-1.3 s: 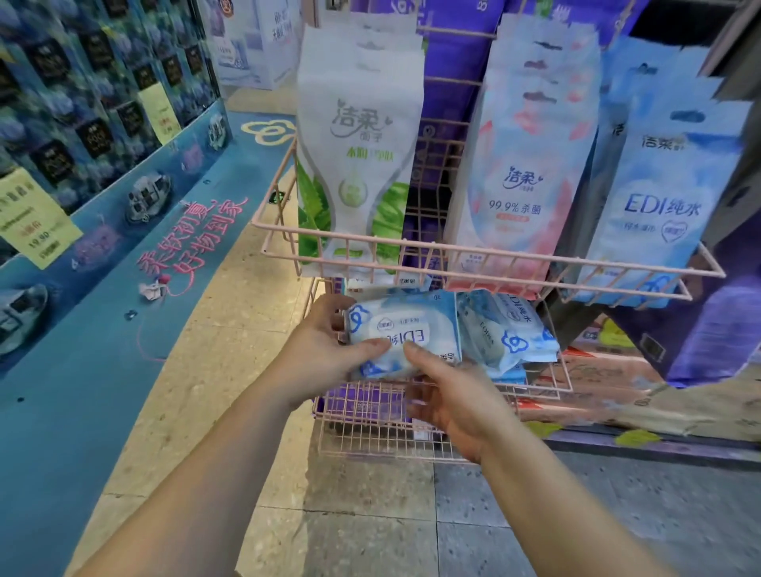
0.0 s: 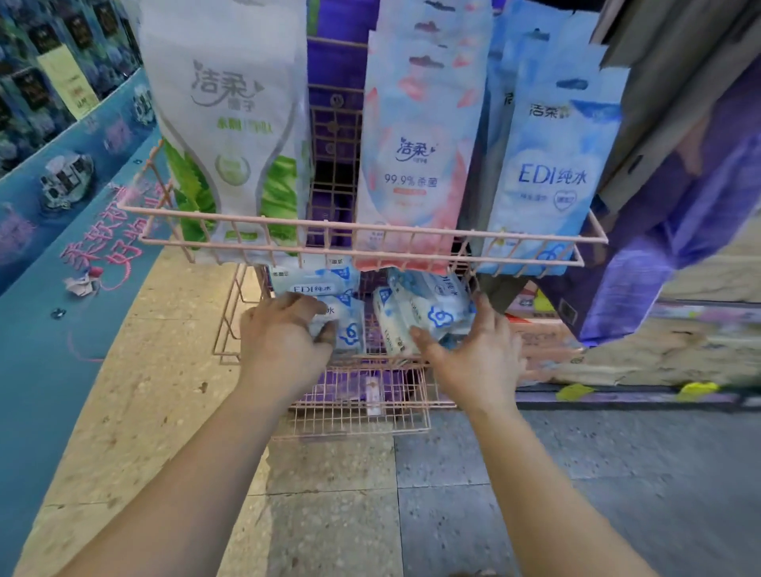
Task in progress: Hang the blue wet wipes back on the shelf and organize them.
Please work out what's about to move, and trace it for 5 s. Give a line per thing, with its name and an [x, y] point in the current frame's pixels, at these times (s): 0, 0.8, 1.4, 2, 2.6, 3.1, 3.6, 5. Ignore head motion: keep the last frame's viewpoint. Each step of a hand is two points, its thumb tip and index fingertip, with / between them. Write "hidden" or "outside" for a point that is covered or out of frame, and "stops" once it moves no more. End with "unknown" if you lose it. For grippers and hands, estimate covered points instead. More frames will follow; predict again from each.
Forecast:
blue EDI wet wipes pack: [321, 324] hidden hidden [303, 324] [303, 324] [303, 324] [303, 324] [323, 322]
blue EDI wet wipes pack: [435, 300] [320, 331] [309, 323] [381, 307] [428, 289] [413, 285] stops
blue EDI wet wipes pack: [396, 321] [411, 316] [424, 309] [465, 317] [476, 367] [470, 343] [423, 325] [408, 326]
left hand: [331, 325]/[321, 312] [310, 303]/[293, 305] [296, 297]/[279, 299] [378, 291]/[356, 282] [419, 312]/[397, 285] [417, 279]/[399, 282] [391, 302]/[357, 282] [321, 335]/[294, 304]
right hand: [417, 329]/[476, 297] [400, 331]/[431, 345] [427, 296]/[446, 317] [474, 326]/[450, 319] [483, 399]/[458, 365] [454, 376]/[451, 342] [452, 316]/[451, 312] [419, 309]/[437, 294]

